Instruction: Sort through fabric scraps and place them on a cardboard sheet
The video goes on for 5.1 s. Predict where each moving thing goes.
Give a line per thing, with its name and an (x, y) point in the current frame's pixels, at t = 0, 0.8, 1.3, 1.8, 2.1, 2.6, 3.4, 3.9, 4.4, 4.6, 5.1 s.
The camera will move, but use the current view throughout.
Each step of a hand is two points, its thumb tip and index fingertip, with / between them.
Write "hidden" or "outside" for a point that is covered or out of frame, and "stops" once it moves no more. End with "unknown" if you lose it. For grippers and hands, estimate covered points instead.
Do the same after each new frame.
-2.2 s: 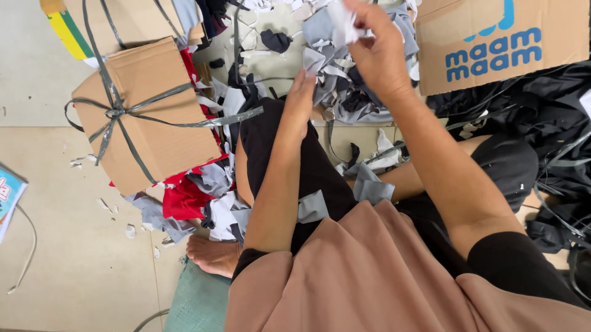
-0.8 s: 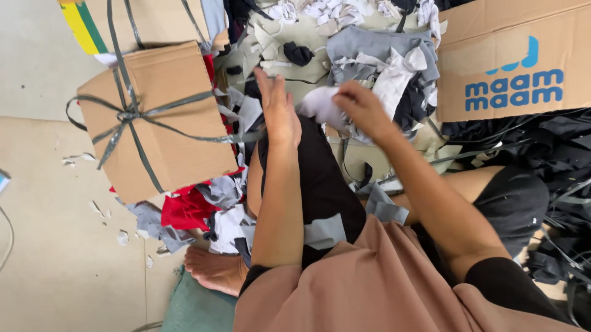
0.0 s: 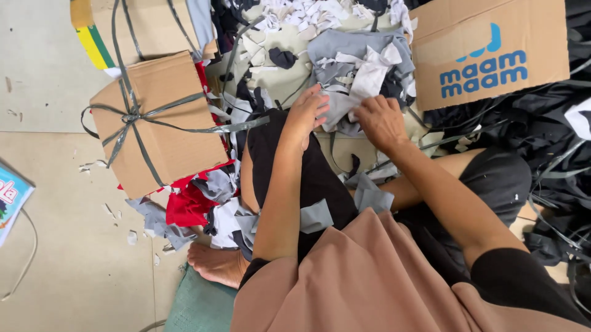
white fabric piece: (339, 105) (351, 104) (343, 110) (333, 104) stops
gray fabric strip: (369, 192) (369, 192) (369, 192) (369, 192) (369, 192) (346, 166) (385, 117) (371, 96) (359, 111) (362, 117) (362, 117)
large gray fabric piece: (315, 216) (315, 216) (315, 216) (315, 216) (315, 216) (315, 216) (315, 216) (315, 216) (315, 216) (315, 216) (282, 192)
left hand: (319, 97)/(317, 85) (336, 103)/(340, 90) (332, 109)/(330, 95) (344, 112)/(338, 100) (340, 118)/(345, 104) (335, 187)/(344, 165) (349, 125)/(355, 121) (344, 125)/(345, 124) (324, 126)/(329, 116) (265, 165)/(274, 149) (276, 206)/(280, 189)
right hand: (358, 118)/(358, 110) (370, 97)/(367, 77) (363, 115)/(365, 106) (344, 124)/(340, 118) (338, 160)/(336, 154) (360, 159)/(362, 165) (418, 98)/(424, 102) (403, 86)/(403, 77) (375, 100)/(366, 88) (294, 171)/(285, 171) (281, 188)/(279, 181)

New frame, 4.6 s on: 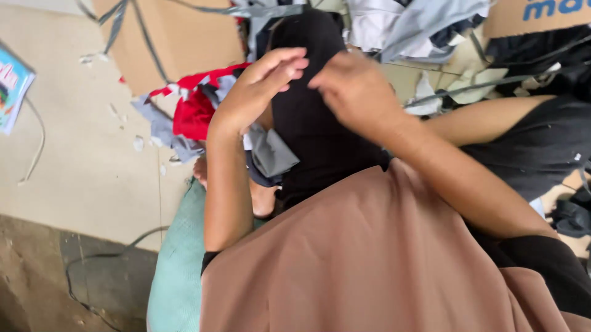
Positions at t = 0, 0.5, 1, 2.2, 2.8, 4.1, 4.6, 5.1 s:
large gray fabric piece: (272, 153) (294, 125) (391, 61) (498, 1) outside outside (432, 5) (432, 5)
small white fabric scrap: (424, 97) (424, 97) (424, 97) (424, 97) (424, 97) (424, 97) (423, 99) (508, 30)
left hand: (293, 69)/(306, 53) (298, 124)/(305, 106) (359, 87)/(363, 85) (455, 41)/(451, 37) outside (394, 40)/(394, 27) (424, 22)/(428, 16) outside
right hand: (325, 86)/(314, 83) (308, 102)/(306, 93) outside (516, 6)/(509, 21) outside (422, 41)/outside (439, 97)/(441, 94) (521, 17)/(532, 34)

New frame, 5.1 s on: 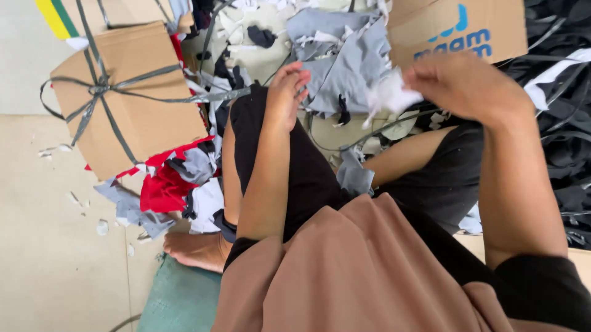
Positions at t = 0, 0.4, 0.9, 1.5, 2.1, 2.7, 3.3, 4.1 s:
small white fabric scrap: (390, 95) (312, 34) (341, 37) stops
bunch of white fabric trimmings: hidden (366, 140) (363, 141) (350, 147) (328, 23) (317, 38) stops
small gray fabric piece: (354, 174) (354, 174) (354, 174) (354, 174) (354, 174) (346, 166) (362, 85) (352, 132)
left hand: (295, 73)/(299, 63) (291, 69)/(295, 61) (297, 67)/(302, 58) (299, 70)/(305, 59) (323, 51)/(324, 48) (313, 51)/(312, 42) (351, 83)/(352, 79) (354, 120)/(355, 112)
right hand: (403, 81)/(414, 90) (344, 32)/(340, 29) (373, 141)/(380, 136) (363, 147)/(364, 145) (331, 21)/(340, 27) (350, 162)/(366, 154) (373, 78)/(371, 74) (357, 137)/(358, 127)

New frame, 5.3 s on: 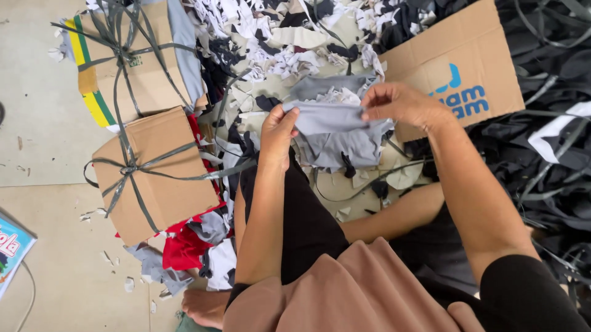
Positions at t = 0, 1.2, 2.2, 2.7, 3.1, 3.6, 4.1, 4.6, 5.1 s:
small gray fabric piece: (328, 118) (325, 87) (352, 97) hidden hidden hidden hidden hidden hidden
cardboard sheet with blue maam maam logo: (451, 74) (451, 74) (437, 71) (356, 84) (350, 114) (346, 117) (341, 114) (346, 118) (346, 118)
left hand: (295, 111)/(296, 110) (320, 106)/(307, 103) (328, 106)/(325, 107) (314, 105)/(298, 97) (319, 134)/(296, 122) (327, 152)/(307, 124) (316, 149)/(307, 125) (333, 136)/(322, 113) (333, 127)/(322, 107)
right hand: (361, 121)/(361, 108) (314, 120)/(315, 102) (486, 69)/(496, 35) (402, 95)/(416, 77) (391, 126)/(403, 110) (376, 131)/(390, 109) (328, 128)/(328, 108) (336, 124)/(330, 106) (338, 126)/(332, 109)

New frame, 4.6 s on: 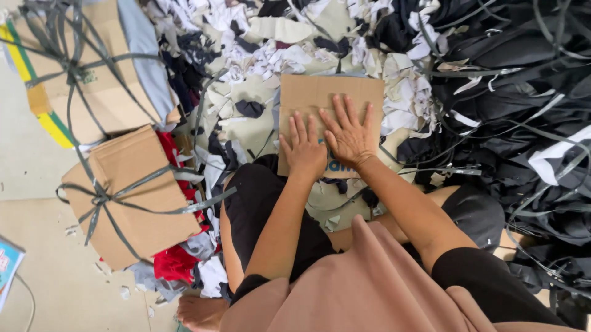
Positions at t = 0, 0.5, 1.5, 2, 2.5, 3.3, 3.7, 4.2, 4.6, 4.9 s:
red fabric piece: (175, 263) (175, 263) (175, 263) (175, 263) (172, 276) outside (359, 251) (349, 206) (374, 244) (394, 245)
bunch of gray and white fabric scraps: (203, 254) (203, 254) (203, 254) (203, 254) (198, 278) (183, 318) (289, 270) (309, 270) stops
left hand: (322, 144)/(310, 118) (322, 134)/(309, 113) (306, 160)/(287, 136) (200, 274)/(184, 271) (199, 277)/(173, 269) outside (321, 285)/(327, 251) (325, 205)/(327, 185) (353, 261)/(360, 223) (365, 306)/(379, 297)
right hand: (326, 132)/(319, 111) (328, 134)/(321, 114) (298, 156)/(288, 132) (226, 265)/(190, 254) (211, 313)/(204, 309) (242, 331)/(219, 309) (380, 235)/(368, 213) (357, 237)/(356, 214) (390, 234)/(371, 220) (421, 234)/(394, 217)

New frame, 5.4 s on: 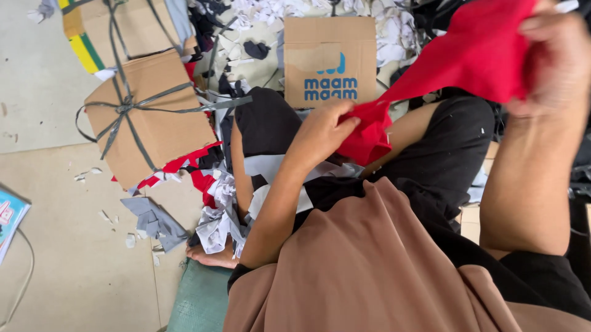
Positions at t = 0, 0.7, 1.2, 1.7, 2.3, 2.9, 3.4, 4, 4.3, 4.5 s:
red fabric piece: (452, 65) (358, 126) (398, 138) (399, 51) (333, 57) (323, 54) (325, 58) (342, 35) (332, 56) (323, 59)
left hand: (356, 120)/(361, 123) (346, 123)/(347, 114) (360, 155)/(360, 149) (324, 107)/(336, 104) (301, 78)/(298, 76) (294, 77)/(290, 70) (295, 74)/(292, 68) (319, 51)/(322, 52) (303, 70)/(304, 69) (290, 71)/(291, 67)
right hand: (523, 30)/(530, 18) (389, 139)/(381, 115) (439, 127)/(436, 137) outside (344, 134)/(341, 120) (333, 56)/(331, 56) (345, 84)/(351, 64) (375, 38)/(372, 30) (357, 63)/(355, 56) (340, 52)/(330, 24)

